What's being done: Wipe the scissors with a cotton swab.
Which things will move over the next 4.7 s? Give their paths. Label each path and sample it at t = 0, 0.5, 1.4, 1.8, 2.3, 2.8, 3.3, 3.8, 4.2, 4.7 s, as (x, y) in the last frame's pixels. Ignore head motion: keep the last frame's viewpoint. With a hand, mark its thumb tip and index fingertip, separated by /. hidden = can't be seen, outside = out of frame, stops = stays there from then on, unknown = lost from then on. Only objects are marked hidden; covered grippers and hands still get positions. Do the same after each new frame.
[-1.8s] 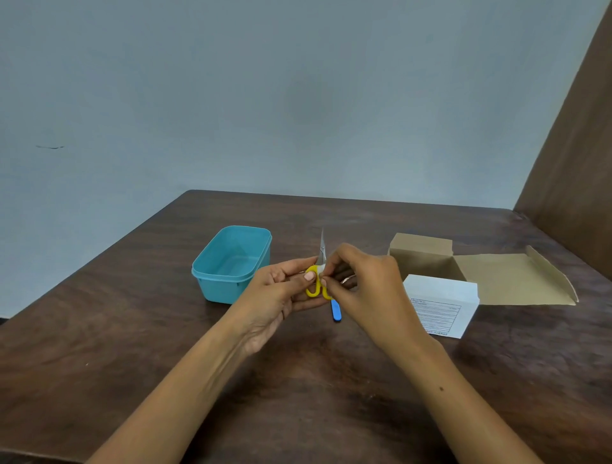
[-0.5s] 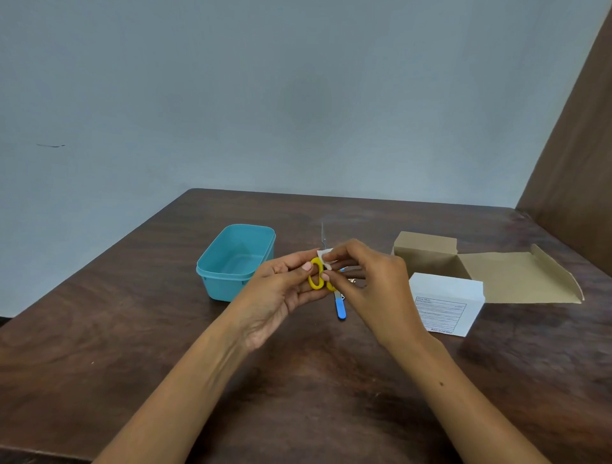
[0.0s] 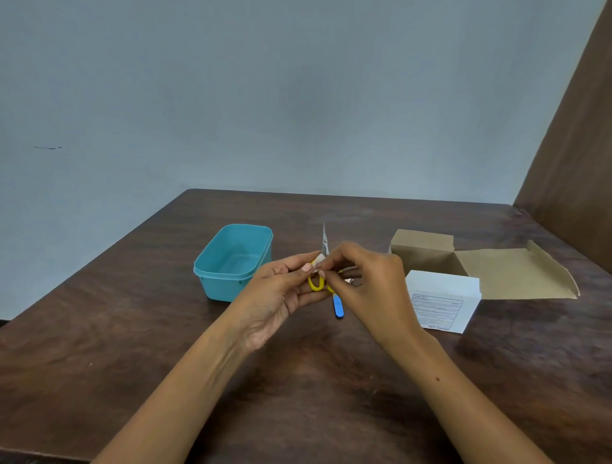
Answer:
yellow-handled scissors: (323, 263) (319, 264) (310, 262) (312, 267) (305, 264) (301, 262) (311, 272) (323, 288) (326, 290) (324, 296)
white cotton swab pad: (319, 259) (316, 275) (315, 277) (312, 267) (316, 279) (321, 276) (318, 275) (328, 265) (332, 261) (335, 252)
left hand: (314, 267)/(331, 258) (309, 267)/(327, 260) (296, 263)/(310, 255) (303, 265)/(312, 259) (299, 266)/(305, 256) (293, 262)/(301, 255) (304, 271)/(312, 263) (315, 283)/(327, 276) (318, 285)/(330, 277) (326, 298)/(330, 283)
right hand: (323, 269)/(324, 267) (320, 276)/(322, 270) (322, 278)/(324, 272) (320, 278)/(316, 272) (322, 289)/(321, 283) (326, 281)/(328, 278) (328, 281)/(326, 279) (336, 273)/(336, 272) (340, 269)/(341, 267) (344, 259)/(345, 259)

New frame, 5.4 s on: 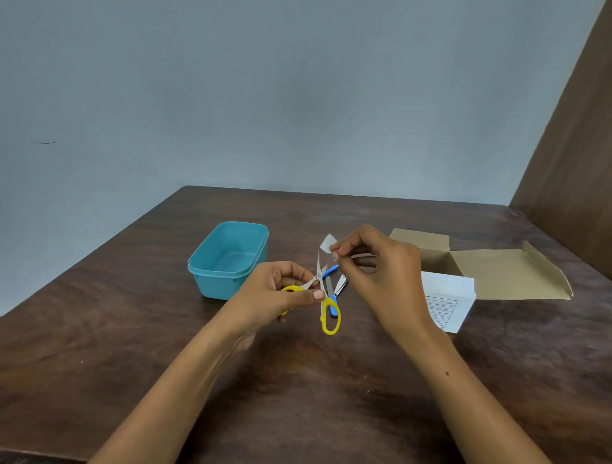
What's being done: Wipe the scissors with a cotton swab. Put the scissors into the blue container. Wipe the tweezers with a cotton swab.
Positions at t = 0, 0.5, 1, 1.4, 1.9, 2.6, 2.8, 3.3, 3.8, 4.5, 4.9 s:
yellow-handled scissors: (317, 287) (317, 290) (317, 295) (310, 286) (291, 263) (237, 236) (240, 246) (232, 275) hidden hidden hidden
white cotton swab pad: (328, 244) (320, 262) (316, 266) (334, 243) (337, 243) (302, 271) (302, 272) (306, 271) (323, 262) (327, 263) (330, 260)
metal tweezers: hidden hidden hidden hidden hidden (290, 285) (290, 285) (290, 285) (290, 285) (298, 286) (321, 284)
left hand: (327, 290)/(320, 285) (323, 295)/(315, 288) (323, 303)/(319, 295) (318, 273)/(323, 275) (300, 253)/(322, 255) (242, 243)/(235, 236) (245, 253)/(239, 248) (246, 267)/(243, 267) (267, 242)/(268, 243) (296, 288)/(298, 285) (317, 298)/(315, 277)
right hand: (340, 253)/(343, 253) (328, 272)/(330, 271) (325, 274)/(327, 272) (345, 249)/(351, 252) (345, 246)/(352, 250) (312, 279)/(313, 278) (313, 281)/(310, 279) (316, 277)/(314, 276) (330, 268)/(332, 270) (335, 268)/(335, 268) (339, 266)/(340, 266)

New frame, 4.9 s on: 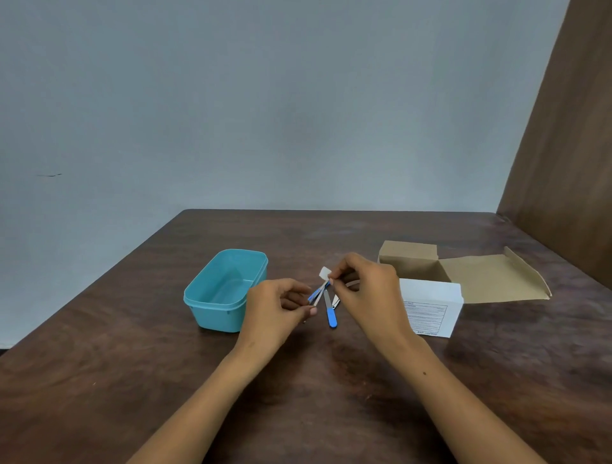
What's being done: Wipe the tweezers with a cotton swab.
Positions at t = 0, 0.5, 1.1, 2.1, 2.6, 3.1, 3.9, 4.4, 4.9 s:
white cotton swab pad: (325, 274) (334, 260) (321, 272) (332, 258) (327, 260) (319, 267) (307, 295) (320, 273) (316, 274)
metal tweezers: (318, 298) (319, 275) (320, 276) (323, 287) (322, 279) (317, 276) (311, 271) (314, 264) (319, 264)
left hand: (316, 310)/(313, 291) (320, 298)/(320, 283) (317, 294)/(324, 283) (318, 297)/(324, 282) (315, 295)/(319, 275) (311, 290)/(316, 273) (308, 283)/(310, 270) (307, 280)/(313, 266) (308, 281)/(316, 269)
right hand: (335, 279)/(335, 279) (349, 262)/(337, 252) (330, 275)/(319, 269) (340, 265)/(330, 255) (335, 268)/(325, 258) (326, 272)/(317, 264) (310, 298)/(303, 295) (330, 269)/(324, 263) (317, 279)/(318, 269)

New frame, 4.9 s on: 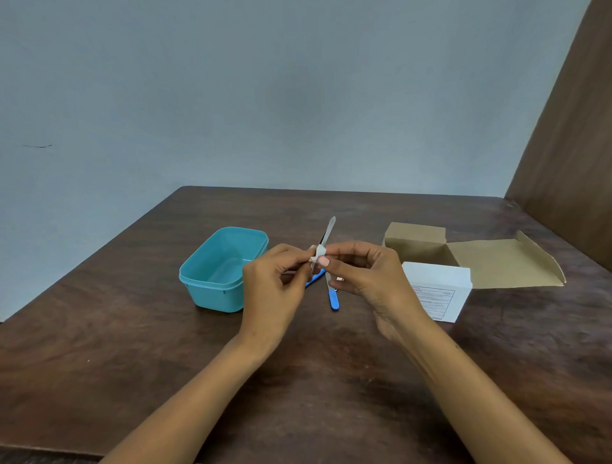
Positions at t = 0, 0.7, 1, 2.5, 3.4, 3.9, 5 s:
white cotton swab pad: (319, 254) (331, 247) (318, 260) hidden (324, 257) (321, 257) (323, 269)
metal tweezers: (323, 244) (332, 238) (324, 239) (312, 250) (296, 246) (311, 257) (307, 256)
left hand: (311, 261)/(320, 249) (318, 261)/(321, 242) (313, 261)/(314, 242) (320, 250)/(326, 251) (298, 241)/(302, 236) (316, 251)/(324, 251) (309, 250)/(320, 252)
right hand: (320, 259)/(322, 249) (328, 249)/(353, 238) (313, 263)/(338, 240) (313, 258)/(343, 238) (326, 259)/(347, 240) (319, 255)/(341, 241) (315, 266)/(339, 244)

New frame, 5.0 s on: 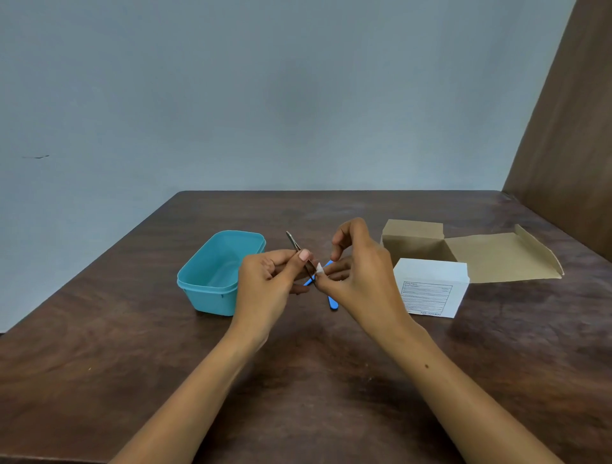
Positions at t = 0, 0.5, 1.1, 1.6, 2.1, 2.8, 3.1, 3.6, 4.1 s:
white cotton swab pad: (319, 270) (316, 282) (316, 266) (315, 257) (318, 257) (315, 257) (319, 256) (315, 269) (330, 242)
metal tweezers: (303, 257) (290, 254) (304, 263) (308, 277) (312, 276) (311, 268) (315, 271) (309, 267) (316, 273)
left hand: (304, 251)/(316, 252) (288, 244)/(305, 243) (306, 251)/(316, 254) (317, 258)/(328, 261) (315, 266)/(325, 258) (312, 264)/(319, 256) (315, 266)/(324, 258) (309, 264)/(314, 254) (315, 270)/(323, 258)
right hand: (312, 267)/(334, 244) (311, 283)/(321, 265) (317, 262)/(312, 256) (323, 250)/(323, 245) (322, 253)/(319, 246) (319, 260)/(315, 249) (324, 257)/(317, 245) (315, 265)/(310, 254) (334, 243)/(329, 238)

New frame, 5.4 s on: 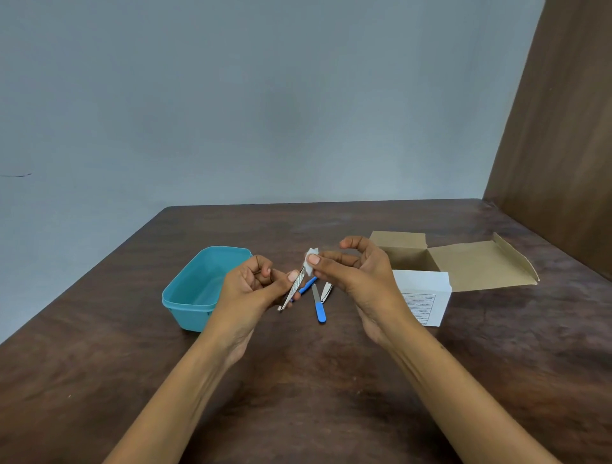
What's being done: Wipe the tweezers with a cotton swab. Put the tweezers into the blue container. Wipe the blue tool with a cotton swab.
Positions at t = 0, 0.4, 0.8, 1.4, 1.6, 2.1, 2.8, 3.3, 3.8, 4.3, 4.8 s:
white cotton swab pad: (311, 260) (313, 253) (316, 247) (305, 247) (308, 250) (299, 265) (290, 288) (288, 296) (311, 273) (315, 274) (320, 272)
metal tweezers: (295, 283) (295, 278) (293, 274) (286, 273) (290, 273) (285, 270) (238, 260) (226, 275) hidden hidden hidden
slim blue manicure tool: (305, 288) (305, 288) (305, 288) (305, 288) (305, 288) (305, 288) (305, 288) (305, 288) (305, 288) (304, 288) (310, 268)
left hand: (295, 275)/(275, 276) (293, 271)/(269, 274) (293, 267)/(268, 274) (282, 267)/(262, 274) (285, 267)/(265, 275) (280, 265)/(260, 274) (236, 257)/(224, 258) (218, 272)/(219, 270) (271, 255)/(270, 257) (302, 294)/(290, 295) (292, 279)/(289, 285)
right hand: (309, 258)/(335, 241) (312, 250)/(344, 236) (319, 247)/(345, 240) (310, 250)/(314, 235) (317, 252)/(315, 243) (309, 262)/(305, 260) (297, 280)/(292, 278) (293, 287)/(288, 285) (322, 265)/(318, 267) (323, 263)/(320, 264) (329, 261)/(327, 261)

